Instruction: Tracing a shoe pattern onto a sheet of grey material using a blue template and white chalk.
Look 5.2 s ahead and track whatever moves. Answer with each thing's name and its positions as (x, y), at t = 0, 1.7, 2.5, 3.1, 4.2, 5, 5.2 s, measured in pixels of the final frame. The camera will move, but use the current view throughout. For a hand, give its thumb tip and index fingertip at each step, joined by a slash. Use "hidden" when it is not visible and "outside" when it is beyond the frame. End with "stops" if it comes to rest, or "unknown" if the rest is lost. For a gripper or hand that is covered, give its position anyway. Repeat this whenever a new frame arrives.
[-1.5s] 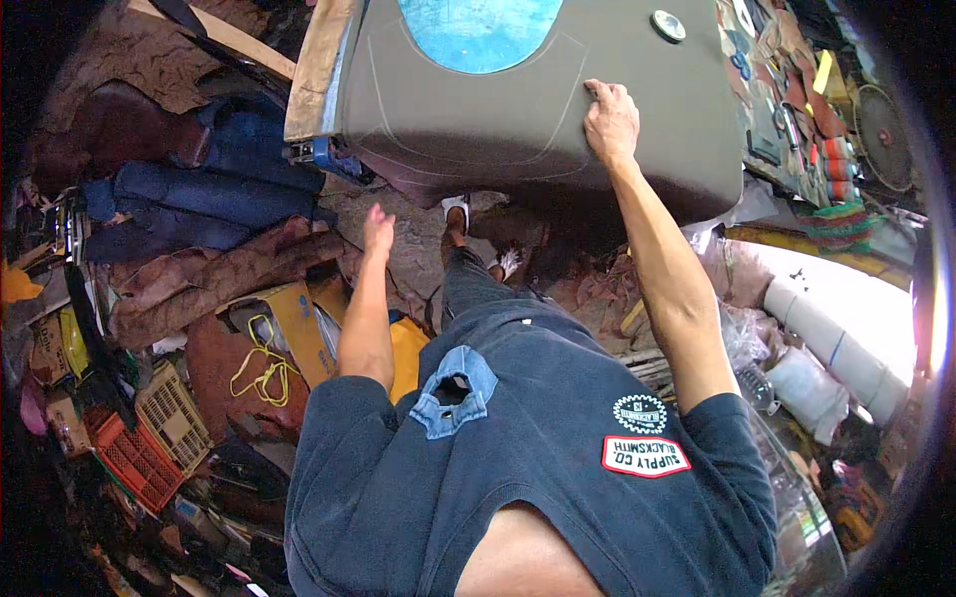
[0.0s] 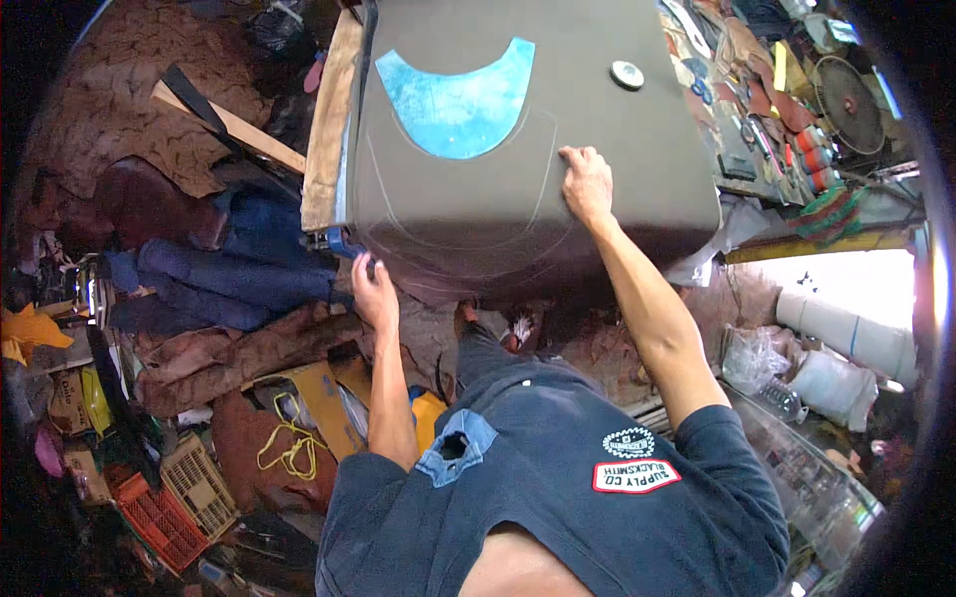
white chalk stick: hidden hidden hidden (525, 156) (524, 157) (527, 150) (533, 118)
left hand: (377, 266)/(365, 259) (397, 88)/(382, 70) (399, 86)/(383, 62) (398, 85)/(380, 62) (399, 90)/(376, 63) (398, 97)/(390, 83) (434, 119)/(406, 93)
right hand: (570, 166)/(563, 152) (590, 184)/(578, 163) (498, 173)/(527, 132) (494, 174)/(525, 129) (493, 174)/(528, 132) (519, 151)/(526, 135) (535, 88)/(528, 109)

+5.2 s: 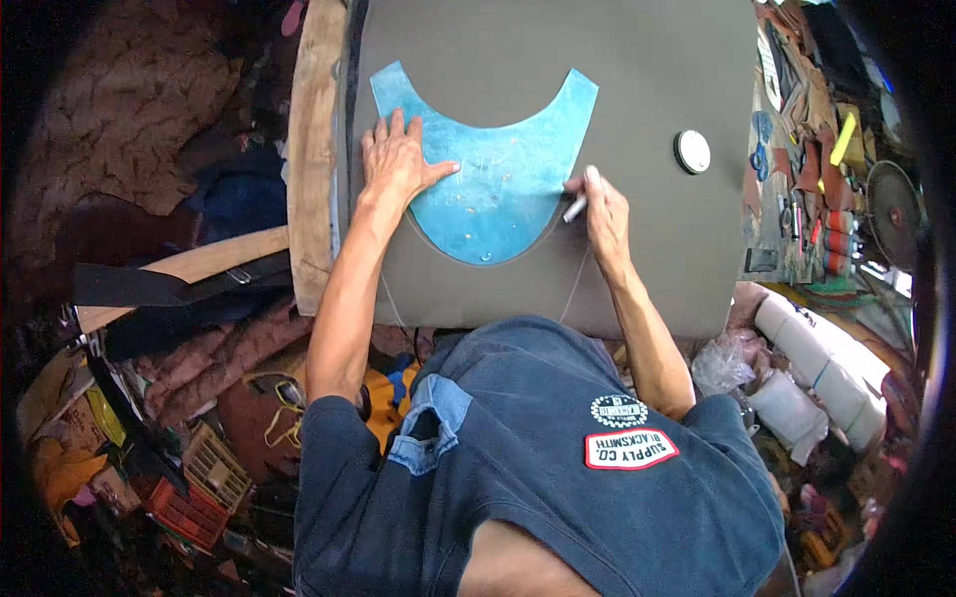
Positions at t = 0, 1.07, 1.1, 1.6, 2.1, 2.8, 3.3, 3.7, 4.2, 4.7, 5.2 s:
white chalk stick: (575, 207) (612, 318) (615, 329) (599, 256) (425, 72) (394, 59) (508, 141) (489, 155) (495, 180) stops
large grey sheet of material: (553, 161) (553, 161) (553, 161) (553, 161) (553, 161) (553, 161) (553, 161) (553, 161) (518, 117) (525, 96) (544, 88)
left hand: (450, 163)/(414, 116) (458, 160)/(423, 110) (458, 159)/(423, 110) (454, 162)/(425, 120) (454, 164)/(427, 119) (455, 171)/(430, 111) (459, 168)/(433, 110) (456, 173)/(438, 142) (398, 209)/(356, 190) (436, 220)/(401, 198) (477, 231)/(442, 205)
right hand: (587, 171)/(571, 186) (601, 318)/(604, 312) (605, 328)/(609, 322) (597, 256)/(600, 258) (422, 73)/(418, 68) (390, 56)/(392, 58) (492, 110)/(497, 137) (484, 145)/(484, 175) (480, 146)/(484, 173) (486, 142)/(492, 170) (485, 141)/(491, 169)

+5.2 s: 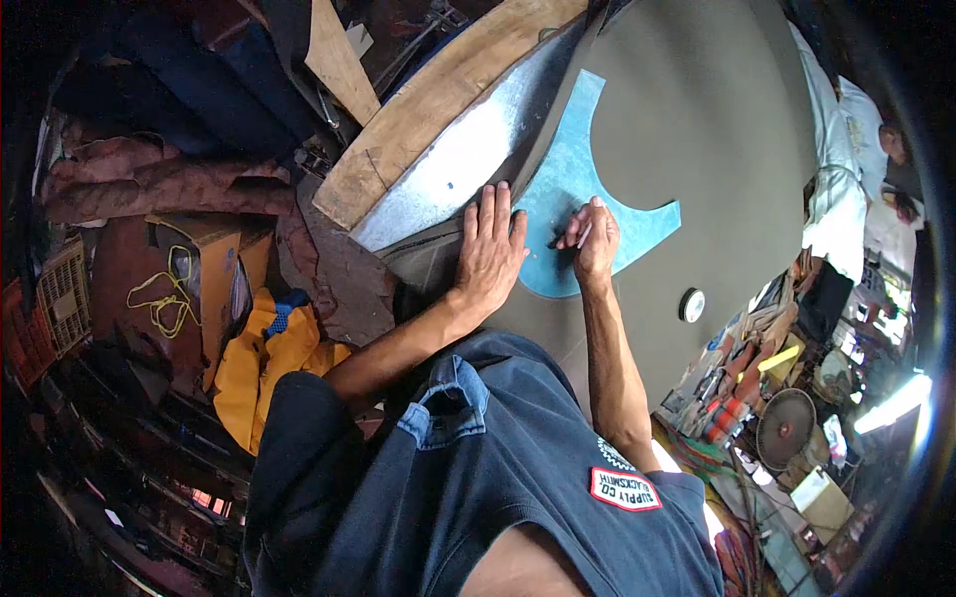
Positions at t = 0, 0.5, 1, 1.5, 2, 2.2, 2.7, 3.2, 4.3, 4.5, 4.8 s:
white chalk stick: (586, 231) (589, 224) (593, 218) (586, 212) (591, 198) (589, 197) (588, 206) (584, 224) (576, 231) (572, 228) (581, 228)
large grey sheet of material: (654, 197) (649, 197) (645, 211) (627, 238) (615, 248) (617, 244) (616, 235) (605, 238) (586, 243) stops
left hand: (527, 252)/(521, 211) (532, 233)/(529, 185) (539, 233)/(541, 195) (491, 212)/(507, 195) (487, 226)/(504, 208) (480, 219)/(503, 201) (493, 263)/(505, 229) (498, 248)/(506, 222) (487, 272)/(497, 248) (482, 270)/(497, 245) (443, 204)/(455, 186)
right hand: (600, 199)/(582, 220) (605, 195)/(587, 213) (610, 194)/(590, 210) (603, 195)/(580, 210) (595, 193)/(571, 208) (593, 197)/(569, 211) (590, 203)/(567, 219) (582, 213)/(560, 230) (569, 218)/(557, 237) stops

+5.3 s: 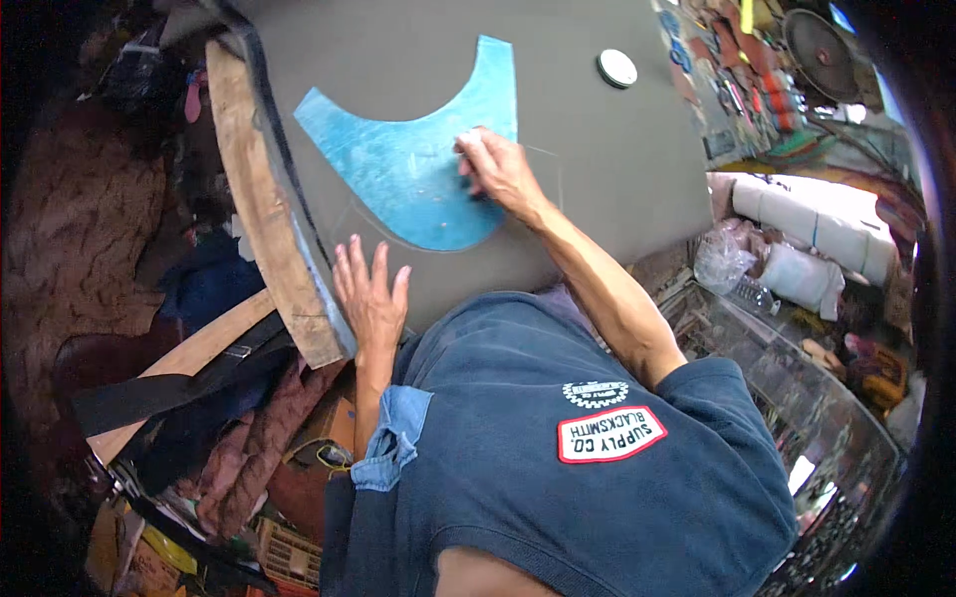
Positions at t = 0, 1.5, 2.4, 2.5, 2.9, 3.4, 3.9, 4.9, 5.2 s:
white chalk stick: (471, 140) (602, 153) (597, 151) (605, 156) (590, 150) (584, 140) (576, 130) stops
large grey sheet of material: (485, 134) (485, 134) (485, 134) (485, 134) (501, 170) (507, 190) (485, 150) stops
left hand: (401, 270)/(382, 247) (111, 287)/(155, 233) (396, 309)/(387, 301) (413, 310)/(399, 302) (428, 338)/(419, 340) (413, 355)/(409, 359) (405, 340)/(397, 341) (406, 345)/(393, 343) (413, 351)/(396, 349)
right hand: (469, 138)/(467, 155) (600, 155)/(602, 152) (590, 152)/(593, 148) (601, 156)/(603, 152) (587, 153)/(588, 148) (578, 146)/(576, 135) (574, 132)/(574, 117) stops

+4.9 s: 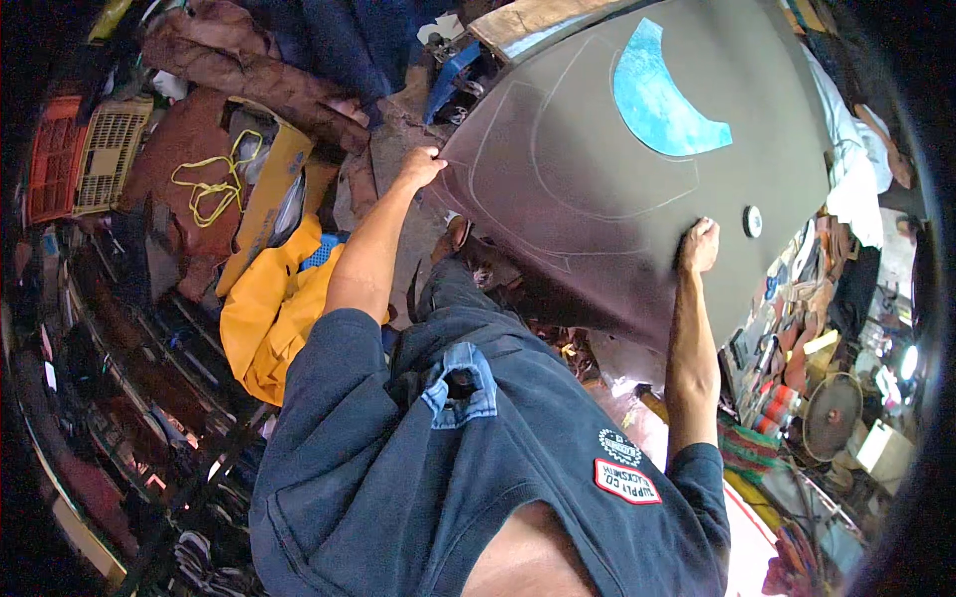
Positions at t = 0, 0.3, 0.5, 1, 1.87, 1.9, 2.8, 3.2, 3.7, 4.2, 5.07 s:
left hand: (446, 164)/(437, 155) (447, 169)/(435, 157) (442, 184)/(431, 172) (445, 185)/(437, 176) (445, 186)/(430, 174) (445, 187)/(430, 174) (442, 186)/(431, 172) (435, 168)/(427, 153) (587, 106)/(591, 84) (581, 112)/(583, 85) (604, 72)/(600, 47)

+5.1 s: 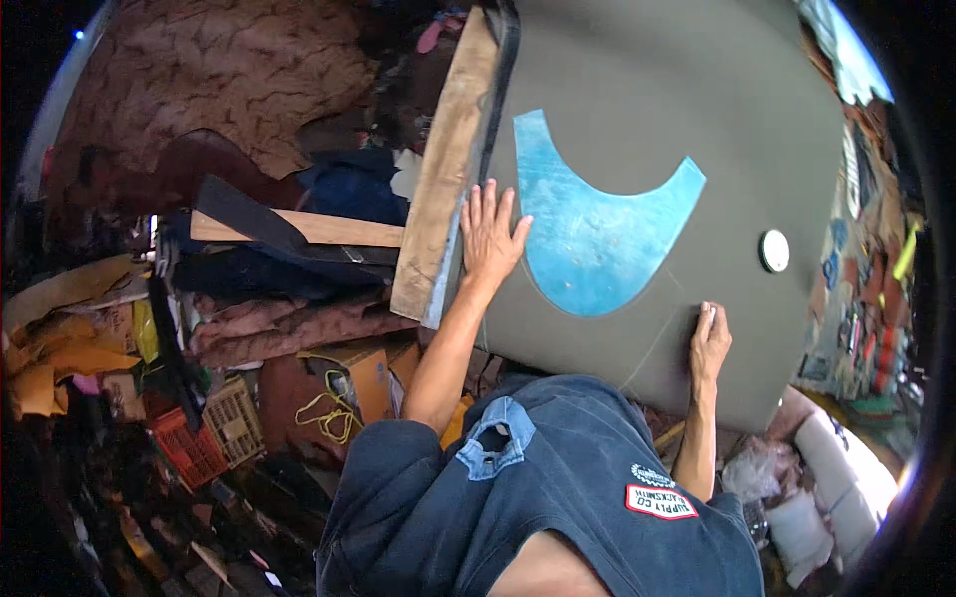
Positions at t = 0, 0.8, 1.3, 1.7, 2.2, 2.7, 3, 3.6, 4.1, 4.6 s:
white chalk stick: (707, 307) (676, 270) (645, 317) (638, 321) (645, 322) (651, 321) (652, 322) (653, 319) stops
large grey sheet of material: (650, 201) (650, 201) (650, 201) (650, 201) (650, 201) (650, 201) (658, 228) (657, 216) (650, 204) (647, 211)
left hand: (525, 219)/(503, 190) (532, 201)/(515, 175) (529, 139)/(515, 104) (522, 144)/(512, 113) (524, 146)/(505, 111) (517, 139)/(496, 111) (511, 134)/(496, 128) (526, 132)/(518, 129) (523, 142)/(519, 121) (520, 140)/(512, 114)
right hand: (703, 303)/(704, 301) (670, 265)/(685, 253) (635, 308)/(656, 293) (624, 311)/(650, 287) (629, 311)/(655, 288) stops

